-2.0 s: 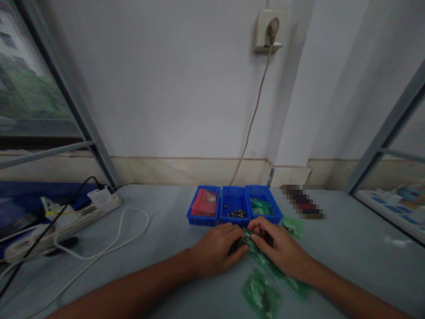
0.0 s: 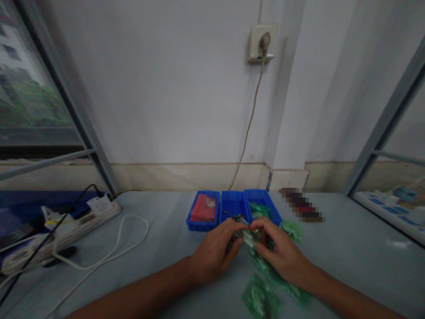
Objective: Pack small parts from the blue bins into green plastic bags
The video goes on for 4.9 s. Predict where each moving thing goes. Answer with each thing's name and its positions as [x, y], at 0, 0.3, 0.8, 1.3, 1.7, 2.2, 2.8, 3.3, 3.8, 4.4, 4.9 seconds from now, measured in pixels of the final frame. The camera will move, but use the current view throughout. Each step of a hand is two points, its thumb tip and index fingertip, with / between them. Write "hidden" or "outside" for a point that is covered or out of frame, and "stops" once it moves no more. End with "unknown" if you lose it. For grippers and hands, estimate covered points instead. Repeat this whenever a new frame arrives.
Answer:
left hand: [240, 241]/[249, 231] [241, 244]/[249, 232] [242, 242]/[244, 242] [241, 240]/[239, 248] [243, 244]/[242, 249] [245, 249]/[243, 251] [245, 249]/[240, 252] [244, 246]/[238, 250] [244, 244]/[240, 249] [244, 245]/[242, 249] [245, 246]/[243, 251]
right hand: [255, 242]/[249, 234] [253, 237]/[249, 237] [254, 234]/[252, 232] [256, 233]/[256, 238] [254, 235]/[254, 238] [253, 238]/[253, 241] [256, 237]/[252, 240] [255, 240]/[251, 239] [255, 238]/[255, 245] [257, 242]/[250, 234] [254, 239]/[247, 235]

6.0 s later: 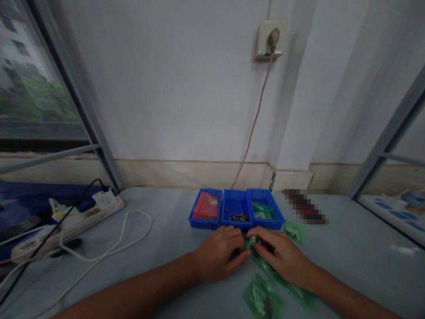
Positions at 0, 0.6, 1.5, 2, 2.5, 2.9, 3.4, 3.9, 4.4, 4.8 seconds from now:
small green plastic bag: [250, 242] [252, 238] [251, 231] [249, 233] [248, 237] stops
left hand: [250, 254]/[241, 257] [243, 243]/[246, 238] [240, 240]/[247, 233] [241, 239]/[244, 239] [234, 236]/[252, 227] [241, 244]/[251, 225] [245, 242]/[247, 241] [246, 244]/[246, 243] [246, 244]/[244, 245] [246, 244]/[242, 246]
right hand: [253, 244]/[247, 245] [256, 237]/[249, 232] [262, 236]/[252, 225] [255, 231]/[252, 228] [260, 232]/[251, 231] [251, 243]/[249, 233] [254, 239]/[249, 243] [254, 238]/[250, 232] [255, 238]/[252, 238] [254, 238]/[249, 232]

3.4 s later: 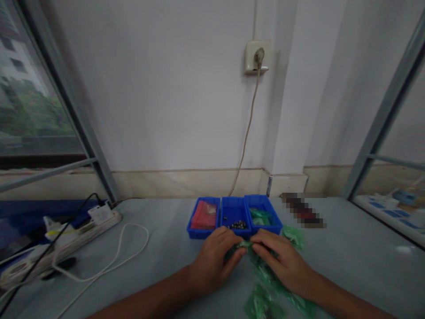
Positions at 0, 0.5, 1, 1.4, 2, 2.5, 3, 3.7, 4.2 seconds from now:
left hand: [244, 251]/[247, 249] [245, 253]/[246, 252] [245, 253]/[244, 254] [246, 253]/[242, 255] [245, 253]/[242, 255] [246, 254]/[242, 257] [246, 255]/[243, 257] [245, 254]/[245, 254] [245, 254]/[245, 252]
right hand: [253, 247]/[249, 252] [254, 246]/[249, 240] [255, 245]/[251, 246] [253, 246]/[248, 240] [254, 246]/[249, 240] [253, 247]/[248, 240] [254, 248]/[248, 244] [254, 246]/[249, 241] [255, 245]/[254, 248]

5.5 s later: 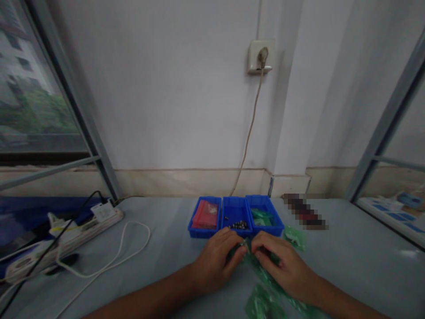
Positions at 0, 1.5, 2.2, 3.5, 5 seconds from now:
left hand: [244, 249]/[244, 255] [243, 251]/[244, 250] [243, 250]/[246, 249] [241, 248]/[247, 240] [245, 252]/[252, 242]
right hand: [255, 251]/[254, 258] [259, 246]/[257, 258] [260, 247]/[253, 257] [254, 250]/[248, 252] [258, 249]/[250, 250]

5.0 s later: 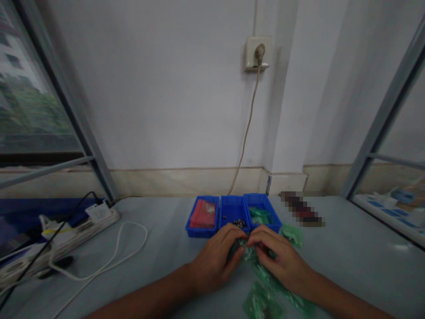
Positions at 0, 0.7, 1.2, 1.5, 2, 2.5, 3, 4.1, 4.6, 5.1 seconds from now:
small green plastic bag: [246, 248] [246, 250] [244, 250] [245, 248] [245, 249] [244, 256] [246, 252] [246, 257] stops
left hand: [243, 251]/[250, 241] [244, 253]/[252, 243] [241, 244]/[250, 242] [240, 243]/[249, 239] [241, 240]/[248, 237] [241, 245]/[248, 240] [240, 244]/[247, 239] [243, 252]/[250, 255] [243, 247]/[249, 250] [239, 243]/[247, 249]
right hand: [256, 247]/[248, 249] [252, 248]/[250, 251] [253, 247]/[250, 252] [255, 244]/[247, 246] [254, 248]/[245, 242] [251, 250]/[247, 253] [254, 245]/[252, 250] [253, 253]/[256, 260] stops

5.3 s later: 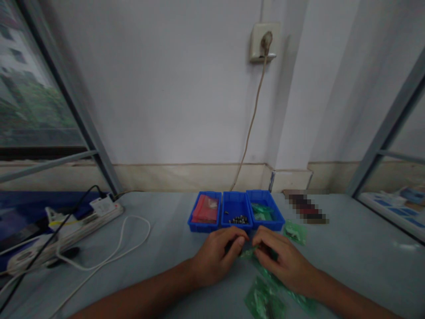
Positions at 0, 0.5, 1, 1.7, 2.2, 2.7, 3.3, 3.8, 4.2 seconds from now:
left hand: [244, 241]/[249, 244] [243, 242]/[250, 246] [240, 238]/[249, 245] [248, 251]/[247, 259] [250, 257]/[252, 255] [250, 257]/[252, 251] [250, 258]/[251, 254] [253, 263]/[253, 259] [252, 263]/[253, 259]

